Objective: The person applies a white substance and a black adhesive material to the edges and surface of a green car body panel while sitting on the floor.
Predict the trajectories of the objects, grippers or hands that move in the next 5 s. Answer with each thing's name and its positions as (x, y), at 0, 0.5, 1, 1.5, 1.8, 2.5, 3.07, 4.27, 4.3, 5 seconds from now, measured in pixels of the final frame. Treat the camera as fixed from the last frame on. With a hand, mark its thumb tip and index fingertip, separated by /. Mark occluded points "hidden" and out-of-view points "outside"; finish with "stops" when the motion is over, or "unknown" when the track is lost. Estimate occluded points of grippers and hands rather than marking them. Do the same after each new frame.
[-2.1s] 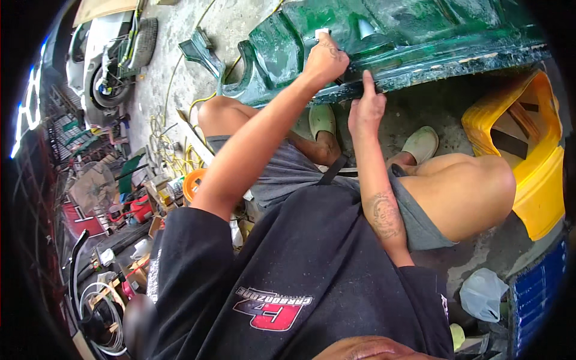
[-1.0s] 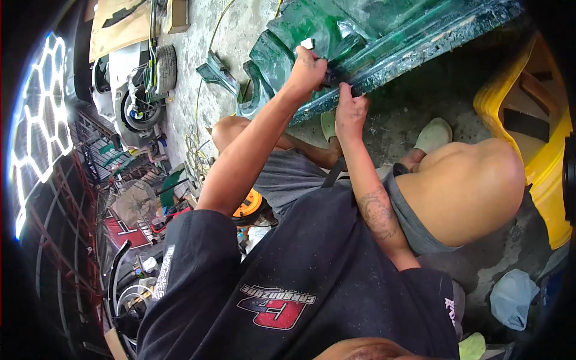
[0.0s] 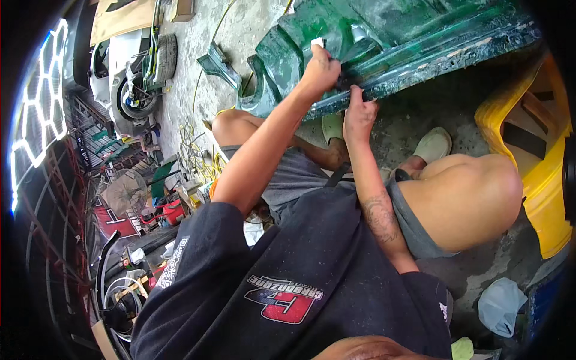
black sanding block with yellow stripe: (342, 81) (344, 86) (344, 83) (325, 73) (350, 59) (369, 55) (373, 51) (352, 64) (353, 64) (386, 49)
dark sandpaper sheet: (344, 81) (346, 86) (346, 83) (327, 71) (352, 59) (371, 55) (375, 51) (354, 64) (355, 64) (389, 49)
left hand: (339, 64)/(330, 60) (337, 64)/(328, 59) (336, 68)/(326, 62) (327, 72)/(318, 59) (352, 68)/(353, 50) (372, 59)/(372, 43) (375, 57)/(377, 43) (365, 63)/(367, 48) (361, 64)/(364, 50) (384, 58)/(384, 40)
right hand: (355, 87)/(352, 92) (358, 87)/(351, 95) (361, 87)/(356, 90) (417, 84)/(428, 79) (491, 36)/(491, 39) (485, 38)/(491, 44) (490, 44)/(492, 50) (489, 43)/(489, 49) (488, 42)/(488, 48) (487, 46)/(493, 54)

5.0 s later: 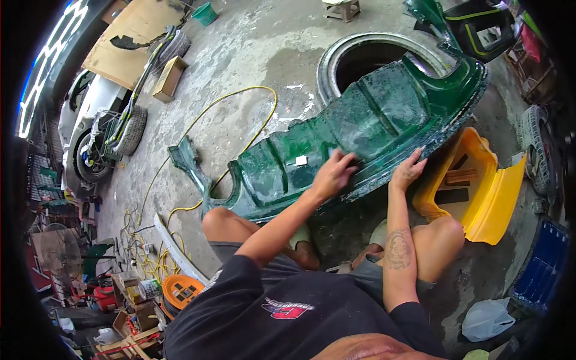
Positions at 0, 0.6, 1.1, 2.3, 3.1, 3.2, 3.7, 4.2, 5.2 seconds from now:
black sanding block with yellow stripe: (354, 164) (334, 170) (351, 162) (334, 170) (342, 167) (337, 168) (346, 164) (355, 157) (336, 172)
dark sandpaper sheet: (356, 164) (336, 170) (353, 162) (336, 169) (344, 166) (338, 168) (348, 164) (357, 156) (338, 172)
left hand: (352, 170)/(353, 157) (339, 175)/(342, 163) (351, 168)/(353, 156) (342, 174)/(344, 162) (346, 173)/(346, 162) (344, 175)/(345, 163) (346, 168)/(348, 159) (355, 165)/(355, 154) (341, 175)/(344, 164)

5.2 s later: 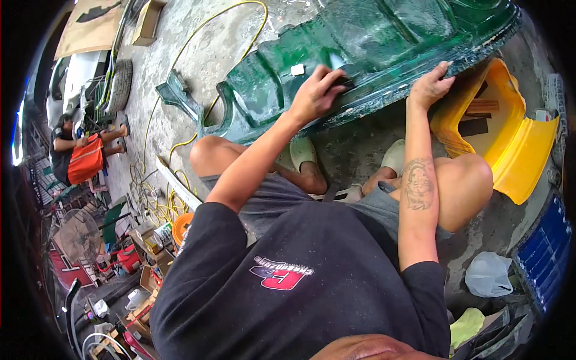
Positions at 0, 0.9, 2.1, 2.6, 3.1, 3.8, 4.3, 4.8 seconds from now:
black sanding block with yellow stripe: (340, 83) (349, 81) (294, 131) (264, 103) (255, 102) (254, 104) (290, 109) (334, 143)
dark sandpaper sheet: (342, 83) (350, 81) (298, 131) (268, 102) (257, 100) (256, 102) (293, 108) (349, 142)
left hand: (346, 87)/(349, 73) (353, 82)/(355, 69) (297, 132)/(294, 118) (268, 100)/(264, 88) (256, 100)/(250, 86) (255, 101)/(249, 88) (292, 113)/(287, 98) (342, 155)/(339, 131)
right hand: (445, 61)/(444, 67) (443, 59)/(442, 66) (468, 122)/(464, 127) (421, 57)/(417, 72) (340, 115)/(342, 92) (366, 103)/(376, 73) (338, 134)/(337, 115) (357, 141)/(367, 136)

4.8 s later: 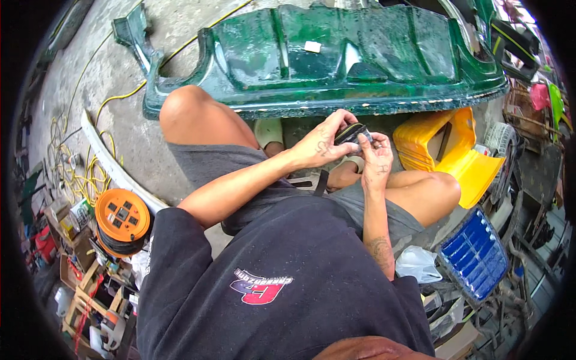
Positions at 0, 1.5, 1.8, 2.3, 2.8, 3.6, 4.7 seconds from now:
black sanding block with yellow stripe: (349, 133) (325, 115) (328, 116) (329, 122) (333, 128) (330, 118) (320, 115)
dark sandpaper sheet: (357, 136) (335, 135) (339, 132) (344, 132) (344, 136) (370, 132) (325, 114)
left hand: (356, 147)/(356, 123) (334, 127)/(333, 111) (338, 124)/(336, 117) (340, 129)/(338, 131) (339, 140)/(334, 129) (340, 127)/(336, 112) (319, 101)/(328, 100)
right hand: (362, 136)/(369, 134) (346, 135)/(348, 123) (349, 132)/(350, 124) (355, 134)/(357, 134) (354, 141)/(361, 146) (378, 135)/(382, 142) (334, 134)/(342, 121)

